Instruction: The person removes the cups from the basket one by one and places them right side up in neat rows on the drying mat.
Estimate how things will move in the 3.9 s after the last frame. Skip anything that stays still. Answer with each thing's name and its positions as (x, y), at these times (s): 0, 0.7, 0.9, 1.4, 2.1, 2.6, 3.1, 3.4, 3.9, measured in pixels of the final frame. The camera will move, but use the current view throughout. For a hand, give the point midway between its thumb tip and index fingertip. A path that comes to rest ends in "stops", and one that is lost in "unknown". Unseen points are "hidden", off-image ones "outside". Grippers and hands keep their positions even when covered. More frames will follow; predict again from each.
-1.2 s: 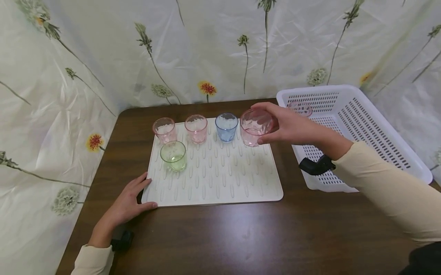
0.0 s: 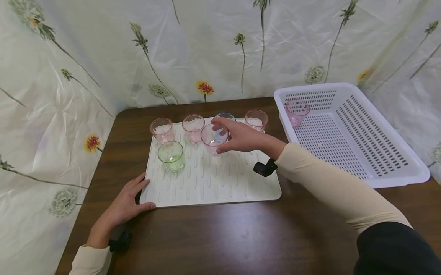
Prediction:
clear pink cup: (214, 139) (206, 149) stops
right hand: (222, 136) (214, 146) (214, 148) (214, 148) (214, 148) (218, 142) (247, 121) (267, 108) (291, 98)

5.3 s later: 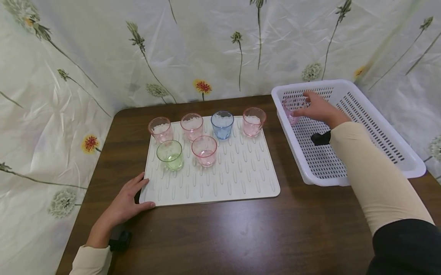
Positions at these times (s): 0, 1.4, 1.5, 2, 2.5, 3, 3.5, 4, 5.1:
clear purplish-pink cup: (294, 109) (294, 108) (294, 108) (298, 105) (305, 103) (308, 106) (288, 104) (254, 120) (238, 145)
right hand: (303, 104) (300, 107) (301, 106) (305, 101) (311, 100) (312, 103) (294, 100) (262, 118) (247, 142)

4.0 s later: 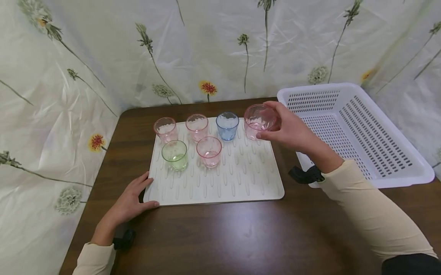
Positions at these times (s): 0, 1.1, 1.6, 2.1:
clear purplish-pink cup: (260, 122) (243, 147) (243, 148) hidden
right hand: (267, 120) (252, 144) (252, 145) unknown

